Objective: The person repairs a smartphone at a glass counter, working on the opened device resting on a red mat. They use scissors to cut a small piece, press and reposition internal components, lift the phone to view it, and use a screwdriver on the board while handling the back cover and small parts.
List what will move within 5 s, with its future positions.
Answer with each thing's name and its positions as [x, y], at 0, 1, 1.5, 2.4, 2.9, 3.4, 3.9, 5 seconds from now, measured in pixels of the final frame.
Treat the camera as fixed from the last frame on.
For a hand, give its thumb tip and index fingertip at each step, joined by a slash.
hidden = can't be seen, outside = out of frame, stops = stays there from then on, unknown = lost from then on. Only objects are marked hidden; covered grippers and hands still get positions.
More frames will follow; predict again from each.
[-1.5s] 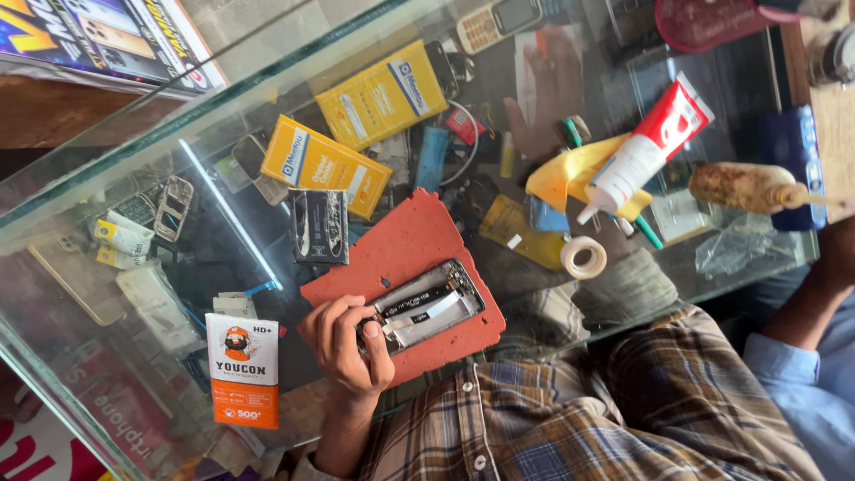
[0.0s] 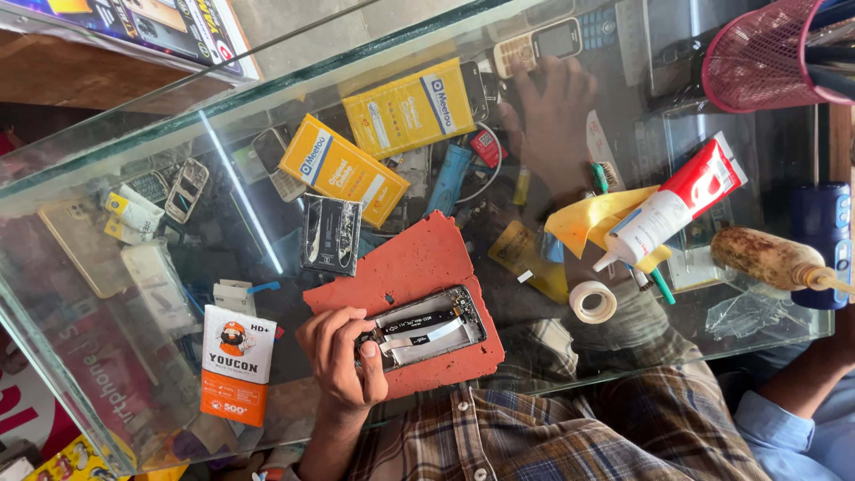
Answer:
opened smartphone: [422, 329] [431, 310] [424, 319] [428, 319] [427, 317] [428, 315] [427, 314] [410, 293]
left hand: [369, 341]/[366, 323] [383, 321]/[377, 305] [377, 331]/[371, 312] [378, 325]/[374, 310] [375, 324]/[371, 309] [378, 326]/[372, 309] [376, 323]/[372, 305] [585, 360]/[585, 287]
right hand: [504, 108]/[517, 61] [443, 128]/[446, 68] [471, 111]/[478, 95] [531, 123]/[521, 85] [524, 127]/[522, 95] [521, 127]/[529, 106] [495, 120]/[498, 109] [626, 302]/[617, 292]

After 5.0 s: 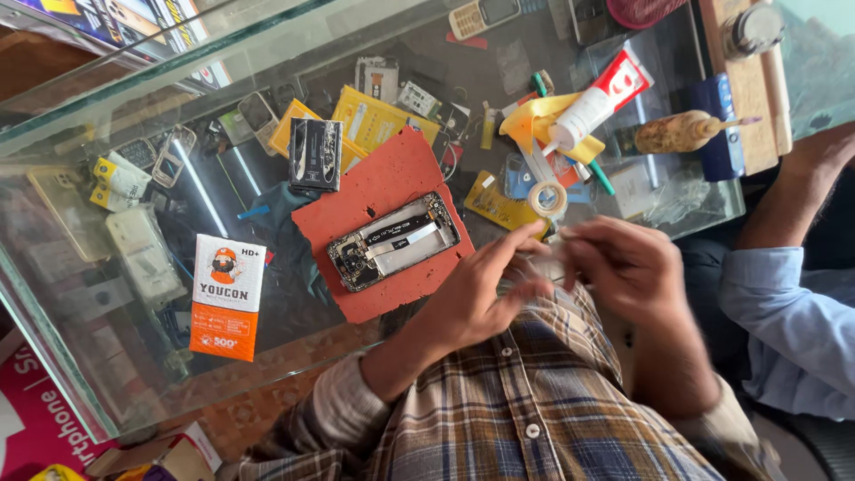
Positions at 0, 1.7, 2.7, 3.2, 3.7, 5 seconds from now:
yellow-green handled scissors: hidden hidden [483, 213] [515, 261] [538, 219] [526, 259]
clear adhesive sheet: [545, 259] [437, 221] [439, 212] [424, 186] [493, 204] [498, 186]
left hand: [546, 289]/[539, 227] [453, 227]/[463, 200] [448, 217]/[469, 197] [419, 183]/[448, 164] [501, 223]/[509, 206] [504, 220]/[507, 222]

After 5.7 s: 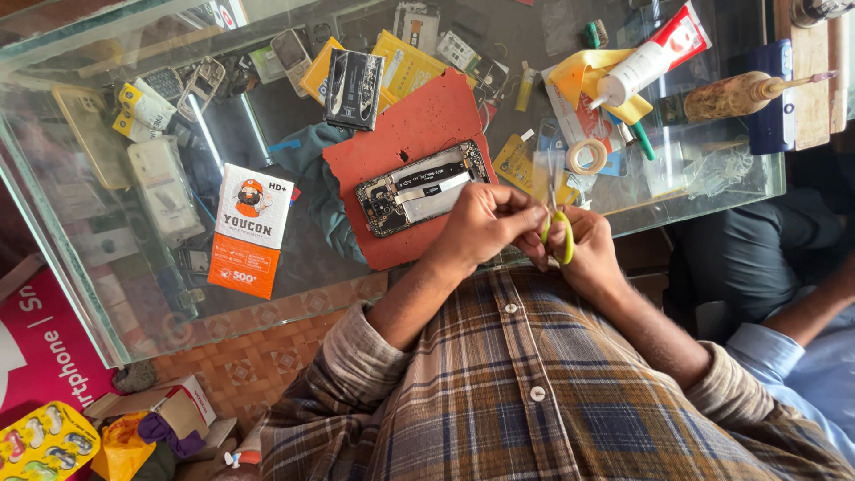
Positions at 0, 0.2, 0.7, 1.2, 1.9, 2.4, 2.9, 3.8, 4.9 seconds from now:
yellow-green handled scissors: [556, 220] [553, 219] [545, 214] [570, 233] hidden hidden [473, 222] [536, 244] [589, 241]
clear adhesive sheet: [548, 178] [540, 176] [508, 173] [492, 158] [505, 156] hidden hidden hidden hidden
left hand: [537, 206]/[539, 213] [537, 209]/[540, 216] [510, 206]/[513, 210] [503, 194]/[506, 194] [525, 190]/[519, 194] [526, 201]/[518, 178] [460, 166]/[468, 129] [536, 187]/[549, 188] [504, 260]/[516, 239]
right hand: [544, 223]/[536, 234] [548, 216]/[536, 235] [534, 215]/[533, 231] [548, 238]/[551, 233] [545, 233]/[521, 219] [820, 6]/outside [777, 11]/outside [553, 261]/[528, 244] [582, 269]/[578, 251]

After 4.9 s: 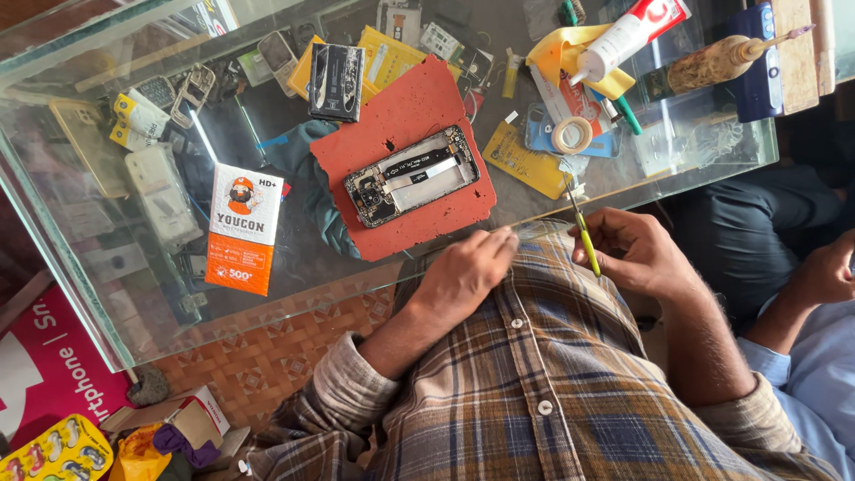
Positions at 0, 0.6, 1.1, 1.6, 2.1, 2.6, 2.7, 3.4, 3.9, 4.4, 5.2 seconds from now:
yellow-green handled scissors: [583, 230] [559, 252] [542, 236] [551, 230] [562, 205] [570, 188] [560, 186] [535, 185] stops
narrow clear adhesive strip: hidden [523, 222] [520, 218] [517, 206] [498, 216] [476, 227] [479, 224] [503, 241] [498, 238] [492, 234] [480, 229]
left hand: [500, 253]/[510, 232] [502, 193]/[509, 204] [515, 200]/[520, 209] [509, 200]/[514, 209] [466, 208]/[478, 193] [457, 231]/[463, 221] [460, 233]/[465, 219] [490, 251]/[501, 247] [455, 264]/[453, 268] [489, 253]/[508, 250] [461, 234]/[451, 207]
right hand: [578, 258]/[574, 240] [549, 278]/[555, 267] [536, 255]/[545, 263] [536, 245]/[545, 249] [565, 234]/[586, 196] [581, 210]/[576, 201] [574, 213]/[568, 201] [507, 226]/[501, 221] [521, 204]/[512, 210] [500, 236]/[500, 225] [513, 244]/[505, 223]

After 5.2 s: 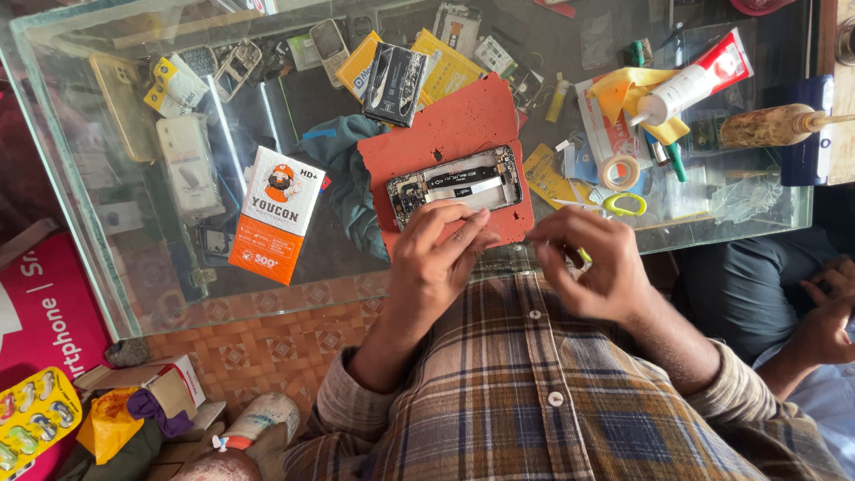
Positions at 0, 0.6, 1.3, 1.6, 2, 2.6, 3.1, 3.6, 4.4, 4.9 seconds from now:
narrow clear adhesive strip: [510, 240] [476, 214] [478, 211] [475, 211] hidden hidden hidden hidden hidden hidden
left hand: [490, 243]/[486, 215] [478, 237]/[458, 199] [453, 242]/[467, 209] [459, 242]/[468, 210] [459, 240]/[465, 212] [443, 219]/[437, 189] [457, 216]/[461, 176] [450, 202]/[439, 178] [455, 204]/[450, 170] [446, 201]/[440, 176]
right hand: [540, 259]/[536, 238] [490, 212]/[499, 215] [490, 203]/[503, 207] [483, 210]/[518, 212] [492, 206]/[533, 212] [505, 198]/[507, 180] [475, 185]/[492, 174] [570, 119]/[584, 83] [571, 187]/[579, 151] [572, 174]/[580, 150]

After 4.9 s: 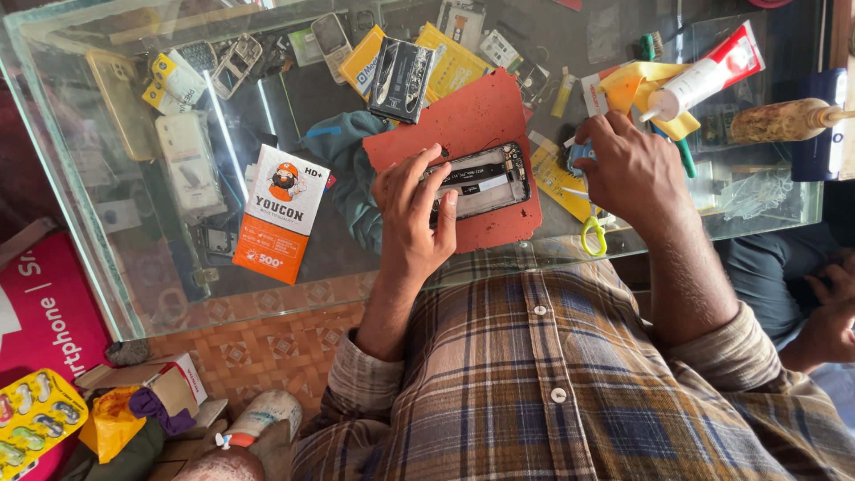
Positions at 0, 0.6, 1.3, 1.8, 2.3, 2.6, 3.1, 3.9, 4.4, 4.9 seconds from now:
left hand: [452, 192]/[446, 167] [462, 203]/[458, 182] [504, 236]/[515, 218] [506, 234]/[527, 228] [522, 246]/[537, 240] [518, 247]/[536, 236] [490, 215]/[513, 206] [494, 243]/[504, 206] [473, 210]/[447, 164] [489, 199]/[454, 166]
right hand: [577, 164]/[585, 139] [562, 173]/[560, 162] [528, 232]/[534, 228] [549, 237]/[545, 212] [535, 241]/[542, 227] [534, 238]/[547, 222] [534, 273]/[537, 266] [520, 238]/[519, 216] [573, 185]/[583, 169] [555, 172]/[558, 157]

